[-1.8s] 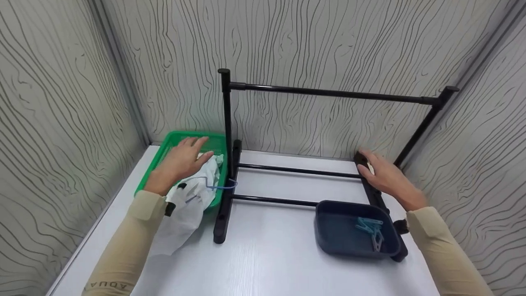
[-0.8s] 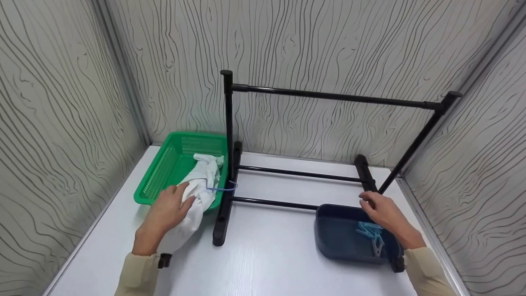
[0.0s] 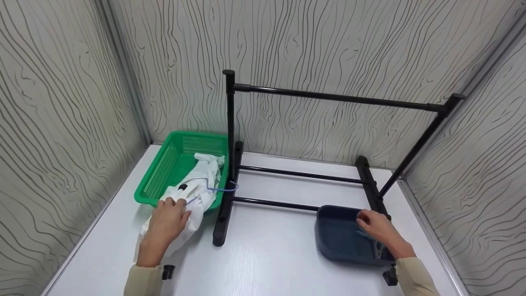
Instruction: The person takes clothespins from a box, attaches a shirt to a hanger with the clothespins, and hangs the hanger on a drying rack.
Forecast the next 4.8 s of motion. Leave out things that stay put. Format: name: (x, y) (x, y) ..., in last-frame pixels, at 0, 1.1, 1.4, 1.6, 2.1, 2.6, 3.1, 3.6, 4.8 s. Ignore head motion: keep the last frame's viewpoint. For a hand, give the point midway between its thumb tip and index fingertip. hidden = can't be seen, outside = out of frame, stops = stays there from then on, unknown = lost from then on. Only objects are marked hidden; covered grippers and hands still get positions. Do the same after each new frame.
white T-shirt: (193, 201) (194, 202) (193, 203) (193, 203) (193, 204) (190, 208) (188, 211) (189, 208) (229, 204)
blue wire hanger: (207, 188) (208, 185) (208, 183) (209, 182) (211, 182) (214, 183) (215, 181) (217, 175) (261, 173)
left hand: (194, 216) (190, 212) (189, 213) (190, 212) (190, 213) (187, 213) (186, 211) (188, 205) (220, 202)
right hand: (363, 227) (366, 237) (364, 237) (363, 239) (366, 239) (366, 237) (364, 230) (361, 221) (358, 190)

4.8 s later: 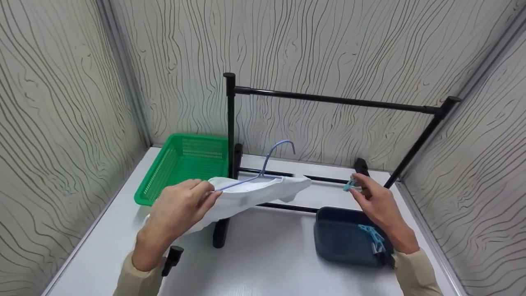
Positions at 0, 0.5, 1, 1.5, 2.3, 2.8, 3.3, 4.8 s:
white T-shirt: (234, 200) (248, 200) (265, 202) (272, 207) (280, 209) (281, 210) (282, 212) (282, 215)
blue wire hanger: (261, 174) (274, 174) (285, 178) (293, 178) (302, 178) stops
left hand: (221, 203) (235, 199) (245, 201) (252, 201) (264, 203) (265, 205) stops
right hand: (357, 191) (353, 186) (356, 184) (359, 187) (371, 188) (372, 189) (368, 191) (365, 194)

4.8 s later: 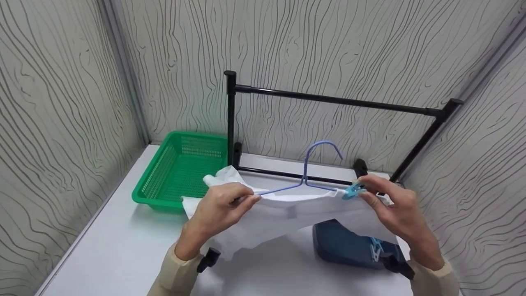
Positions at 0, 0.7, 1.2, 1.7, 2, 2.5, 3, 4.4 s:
blue wire hanger: (304, 183) (305, 186) (301, 184) (303, 184) (305, 182) (309, 180) (316, 176) (315, 167)
light blue clothespin: (353, 191) (350, 194) (350, 192) (353, 192) (355, 191) (358, 189) (364, 187) (351, 190)
left hand: (263, 208) (263, 210) (262, 210) (264, 210) (265, 208) (261, 206) (249, 205) (233, 194)
right hand: (366, 196) (363, 199) (360, 208) (356, 210) (359, 209) (362, 208) (368, 205) (361, 205)

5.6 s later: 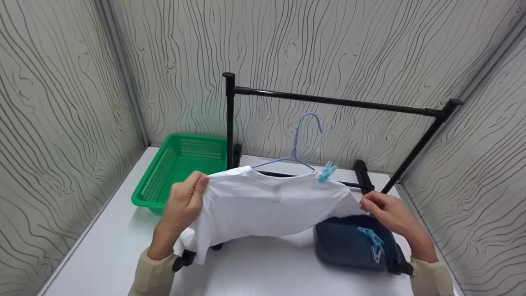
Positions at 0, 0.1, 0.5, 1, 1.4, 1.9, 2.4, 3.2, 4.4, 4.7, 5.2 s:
white T-shirt: (265, 209) (265, 208) (261, 205) (261, 206) (260, 206) (263, 208) (264, 210) (264, 212) (266, 218) (268, 220) (269, 222)
blue wire hanger: (293, 157) (292, 155) (286, 151) (288, 153) (286, 153) (288, 157) (291, 160) (291, 163) (296, 171) (297, 175) (299, 177)
light blue clothespin: (327, 172) (325, 170) (320, 165) (321, 168) (321, 168) (323, 171) (325, 176) (324, 180) (328, 191) (328, 194) (329, 199)
light blue clothespin: hidden hidden hidden hidden hidden hidden hidden hidden (376, 206) (369, 206) (369, 198)
right hand: (367, 211) (367, 212) (369, 220) (369, 234) (371, 240) (374, 243) (378, 244) (378, 239) (375, 213) (374, 209) (366, 205)

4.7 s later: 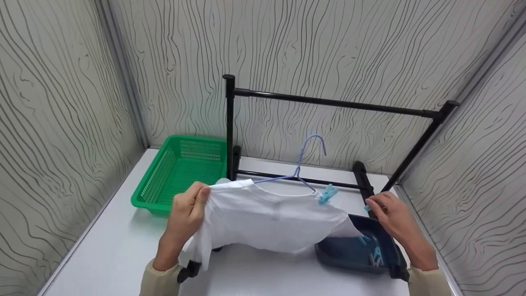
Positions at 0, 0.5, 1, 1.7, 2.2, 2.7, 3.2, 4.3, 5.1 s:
white T-shirt: (268, 221) (269, 223) (269, 226) (271, 228) (275, 228) (272, 229) (269, 230) (264, 230) (261, 232)
blue wire hanger: (297, 176) (299, 178) (299, 182) (306, 186) (312, 191) (295, 194) (330, 173) (323, 190) (319, 194)
light blue clothespin: (328, 195) (328, 199) (329, 203) (331, 211) (335, 217) (334, 222) hidden (348, 216) (345, 217)
light blue clothespin: (368, 207) (368, 198) (351, 193) (325, 193) (315, 186) (299, 185) (276, 189) (260, 198) (258, 198)
left hand: (217, 199) (219, 200) (218, 204) (222, 205) (230, 205) (235, 205) stops
right hand: (373, 210) (365, 205) (351, 202) (331, 200) (321, 196) (304, 194) (283, 197) (264, 204) (263, 207)

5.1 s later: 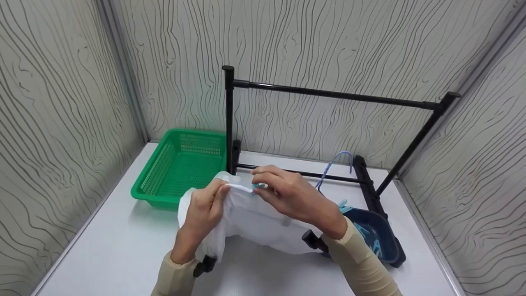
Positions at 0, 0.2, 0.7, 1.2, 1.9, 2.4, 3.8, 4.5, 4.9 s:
white T-shirt: (260, 221) (259, 221) (257, 218) (258, 214) (267, 200) (269, 199) (284, 206) (301, 180) (293, 182)
blue wire hanger: (318, 184) (316, 181) (311, 179) (309, 174) (302, 152) (308, 147) (315, 141) (325, 122) (315, 122)
light blue clothespin: (344, 206) (342, 203) (339, 198) (337, 191) (332, 164) (332, 154) (321, 117) (324, 100) (310, 99)
light blue clothespin: (256, 187) (253, 183) (248, 182) (245, 177) (239, 167) (254, 175) (311, 193) (322, 166) (317, 171)
left hand: (236, 196) (233, 195) (227, 195) (223, 191) (221, 189) (240, 202) (313, 239) (323, 210) (320, 216)
right hand: (261, 196) (268, 193) (287, 197) (298, 206) (307, 215) (309, 198) (322, 165) (325, 146) (314, 146)

